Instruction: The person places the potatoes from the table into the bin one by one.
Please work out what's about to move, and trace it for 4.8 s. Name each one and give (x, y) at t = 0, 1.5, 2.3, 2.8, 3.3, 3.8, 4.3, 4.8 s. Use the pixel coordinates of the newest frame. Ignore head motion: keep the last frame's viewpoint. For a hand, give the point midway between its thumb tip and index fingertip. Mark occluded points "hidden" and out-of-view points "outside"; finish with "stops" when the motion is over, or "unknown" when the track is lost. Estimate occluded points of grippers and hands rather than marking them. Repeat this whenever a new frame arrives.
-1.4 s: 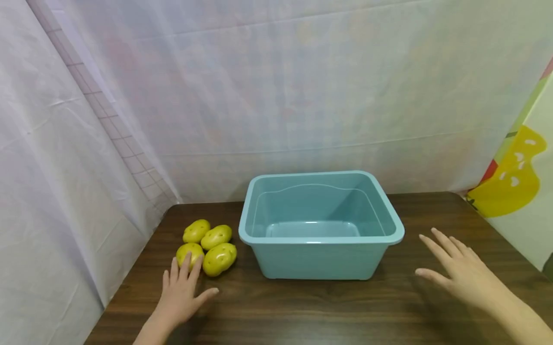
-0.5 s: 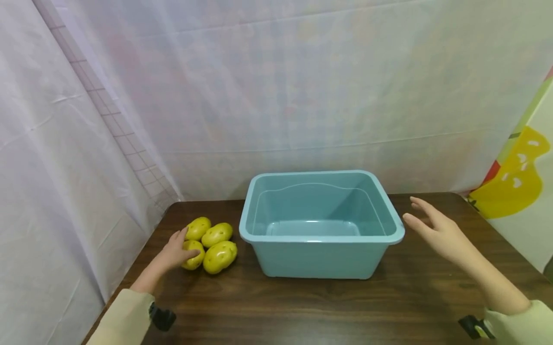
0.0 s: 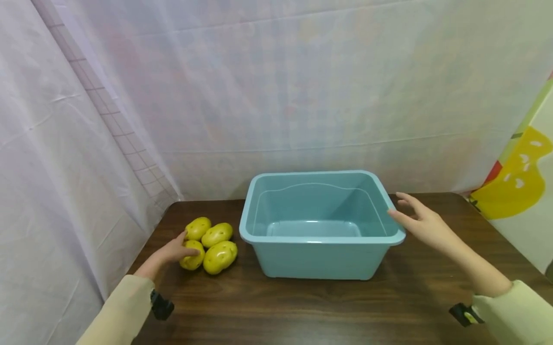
right hand: (399, 202) (390, 210) stops

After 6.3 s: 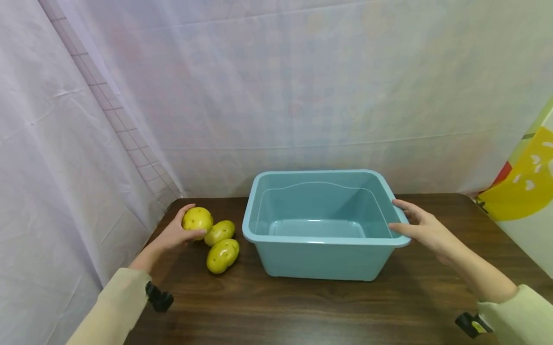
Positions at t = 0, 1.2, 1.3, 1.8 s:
yellow potato: (197, 221) (212, 189) (215, 188) (232, 179)
left hand: (209, 215) (226, 184) (228, 183) (244, 175)

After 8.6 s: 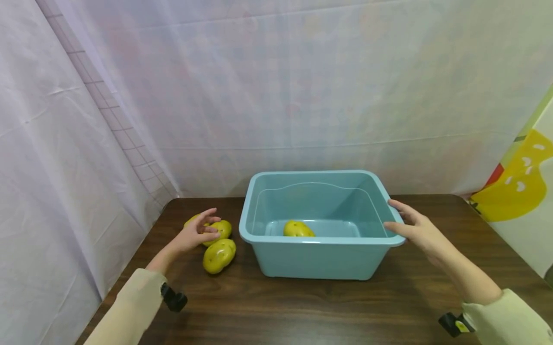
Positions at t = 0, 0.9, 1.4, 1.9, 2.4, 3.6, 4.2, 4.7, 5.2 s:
yellow potato: (219, 256) (219, 256) (219, 255) (221, 256) (224, 256) (223, 252) (219, 247) (217, 236) (215, 224)
left hand: (228, 220) (229, 236) (230, 243) (232, 249) (236, 251) (235, 247) (232, 241) (231, 232) (229, 221)

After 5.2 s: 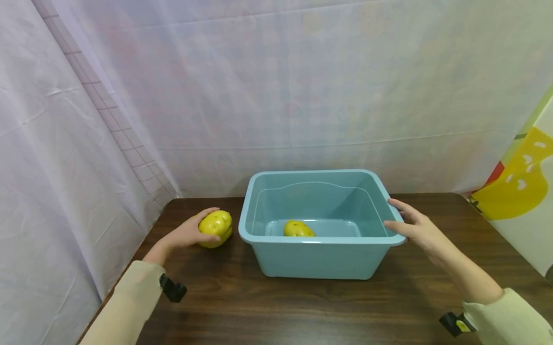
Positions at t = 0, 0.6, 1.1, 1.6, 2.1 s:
yellow potato: (215, 224) (212, 211) (213, 200) (219, 190) (229, 181)
left hand: (229, 221) (226, 208) (227, 198) (234, 189) (245, 179)

